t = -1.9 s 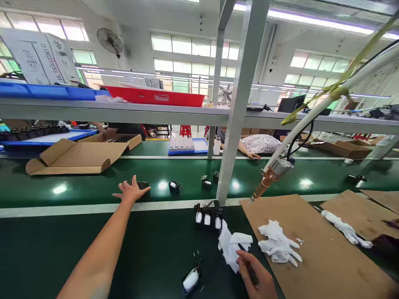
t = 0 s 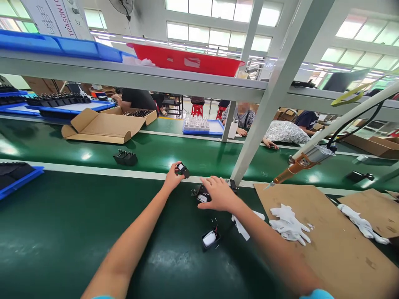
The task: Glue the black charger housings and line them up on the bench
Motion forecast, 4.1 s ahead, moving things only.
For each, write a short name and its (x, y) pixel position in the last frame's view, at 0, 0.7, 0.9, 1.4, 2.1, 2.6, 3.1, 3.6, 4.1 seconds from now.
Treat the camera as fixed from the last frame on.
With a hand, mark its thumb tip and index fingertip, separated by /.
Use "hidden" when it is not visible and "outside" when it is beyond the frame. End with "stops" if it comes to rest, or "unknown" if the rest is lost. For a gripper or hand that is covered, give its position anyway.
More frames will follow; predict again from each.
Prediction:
gold glue dispenser with blue tip: (300, 164) (296, 169) (296, 171) (317, 231) (295, 222) (297, 222) (296, 231) (299, 230) (292, 229)
black charger housing: (182, 170) (182, 260) (182, 260) (188, 268) (186, 271) (190, 276) (197, 271) (198, 271) (207, 267)
left hand: (186, 174)/(182, 163) (161, 268)/(176, 234) (185, 291)/(176, 245) (167, 268)/(172, 235) (192, 285)/(185, 236) (185, 290)/(198, 256) (204, 278)/(202, 256) (204, 280)/(203, 259) (211, 275)/(211, 252)
right hand: (199, 208)/(200, 180) (287, 179)/(290, 168) (285, 184)/(288, 174) (297, 243)/(278, 216) (261, 235)/(248, 218) (261, 235)/(249, 216) (267, 253)/(249, 224) (271, 251)/(252, 226) (276, 256)/(248, 220)

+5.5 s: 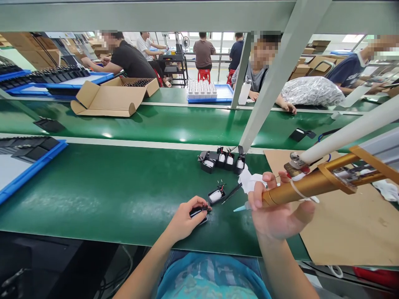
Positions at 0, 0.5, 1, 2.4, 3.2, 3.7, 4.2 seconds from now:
gold glue dispenser with blue tip: (325, 179) (325, 176) (323, 177) (326, 179) (325, 167) (323, 166) (311, 174)
black charger housing: (199, 214) (199, 213) (195, 216) (198, 213) (168, 165) (166, 161) (164, 157)
black charger housing: (298, 135) (298, 135) (298, 135) (298, 135) (298, 135) (298, 135) (248, 115)
left hand: (206, 211)/(210, 209) (195, 215)/(207, 202) (201, 214)/(205, 206) (198, 203)/(197, 189) (172, 164)/(166, 151) (190, 141)/(184, 130) (230, 121)/(233, 119)
right hand: (316, 200)/(281, 176) (317, 198)/(283, 179) (317, 199)/(282, 179) (319, 201)/(283, 181) (289, 183)/(292, 171) (288, 183)/(288, 170) (284, 187)/(282, 172)

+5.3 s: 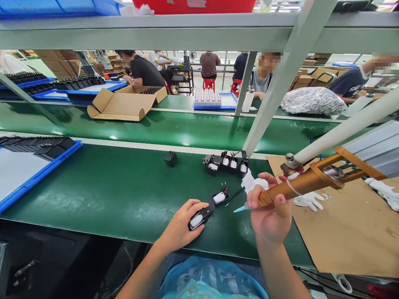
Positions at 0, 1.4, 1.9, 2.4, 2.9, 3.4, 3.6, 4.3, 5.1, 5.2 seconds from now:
gold glue dispenser with blue tip: (317, 177) (299, 171) (297, 172) (300, 172) (310, 168) (308, 171) stops
black charger housing: (198, 219) (203, 214) (212, 214) (199, 212) (197, 208) (199, 203) (200, 205) stops
left hand: (199, 225)/(209, 207) (210, 217)/(205, 206) (219, 216)/(214, 204) (205, 216)/(202, 205) (203, 207)/(208, 196) (195, 207)/(203, 196) (198, 209)/(206, 189) (203, 208)/(203, 205) (202, 208)/(203, 197) (197, 199)/(199, 193)
right hand: (278, 193)/(278, 178) (270, 193)/(253, 173) (266, 196)/(248, 179) (293, 199)/(256, 170) (293, 190)/(271, 167) (294, 192)/(273, 174) (293, 192)/(272, 175) stops

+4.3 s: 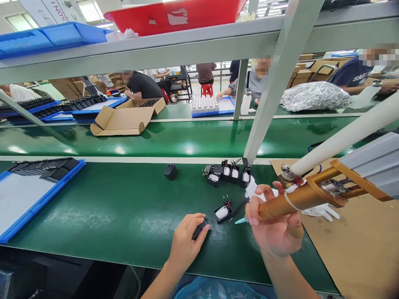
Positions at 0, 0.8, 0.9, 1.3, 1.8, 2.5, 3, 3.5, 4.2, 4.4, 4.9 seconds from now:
gold glue dispenser with blue tip: (317, 190) (312, 189) (313, 189) (313, 190) (313, 187) (313, 188) (319, 192) (315, 206) (312, 205) (306, 200) (305, 200)
black charger housing: (222, 213) (222, 213) (222, 213) (222, 213) (222, 213) (222, 213) (214, 231) (212, 239) (212, 236) (218, 236) (222, 234)
black charger housing: (199, 228) (201, 230) (199, 230) (202, 231) (194, 207) (178, 175) stops
left hand: (205, 226)/(205, 223) (204, 226)/(205, 213) (197, 217)/(201, 209) (195, 215)/(206, 209) (196, 200)/(194, 191) (226, 227)/(225, 194) (218, 238)/(220, 224) (220, 243)/(215, 228) (216, 242)/(216, 227) (223, 242)/(220, 225) (227, 239)/(224, 221)
right hand: (296, 214)/(275, 192) (296, 212)/(274, 194) (297, 212)/(275, 193) (296, 212)/(274, 197) (297, 213)/(276, 195) (295, 212)/(274, 191) (294, 216)/(274, 191) (295, 234)/(260, 194) (293, 233)/(259, 196) (285, 227)/(254, 194) (289, 231)/(254, 199)

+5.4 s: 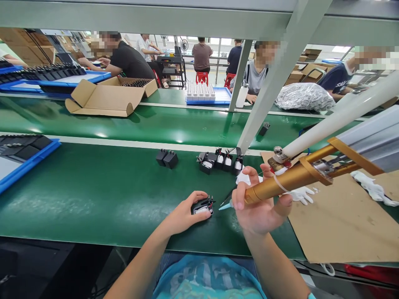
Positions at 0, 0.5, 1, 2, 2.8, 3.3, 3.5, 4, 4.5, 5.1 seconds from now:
black charger housing: (201, 208) (205, 204) (205, 209) (207, 215) (208, 214) (199, 209) (199, 209) (193, 187) (176, 158) (182, 159)
left hand: (210, 214)/(210, 197) (207, 204)/(214, 202) (204, 201)/(209, 184) (210, 214)/(211, 209) (207, 217)/(215, 202) (195, 195)/(205, 189) (193, 196)/(205, 189) (197, 187)/(196, 176) (181, 160)/(168, 144) (158, 152)/(178, 147)
right hand: (292, 192)/(263, 171) (294, 191)/(270, 174) (294, 193)/(269, 175) (292, 193)/(269, 175) (294, 193)/(271, 175) (291, 188)/(272, 173) (291, 189)/(271, 172) (290, 187)/(271, 171) stops

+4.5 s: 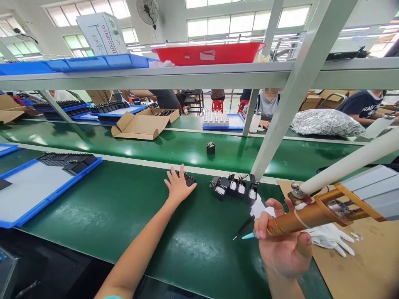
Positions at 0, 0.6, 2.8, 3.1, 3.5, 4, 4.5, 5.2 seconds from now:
gold glue dispenser with blue tip: (321, 211) (321, 211) hidden (322, 205) (317, 205) (315, 207) (308, 207) (306, 212)
black charger housing: (183, 178) (181, 185) (177, 153) stops
black charger housing: (190, 181) (196, 184) (186, 156) stops
black charger housing: (186, 179) (189, 185) (181, 154) stops
black charger housing: (211, 148) (211, 148) (166, 146) (205, 223) (208, 232) (215, 238) (215, 241) (219, 245)
left hand: (195, 183)/(184, 167) (176, 176)/(194, 171) (168, 145)/(169, 143) (196, 226)/(211, 223) (195, 238)/(212, 210) (218, 250)/(216, 223) (220, 250)/(218, 231) (224, 251)/(221, 238)

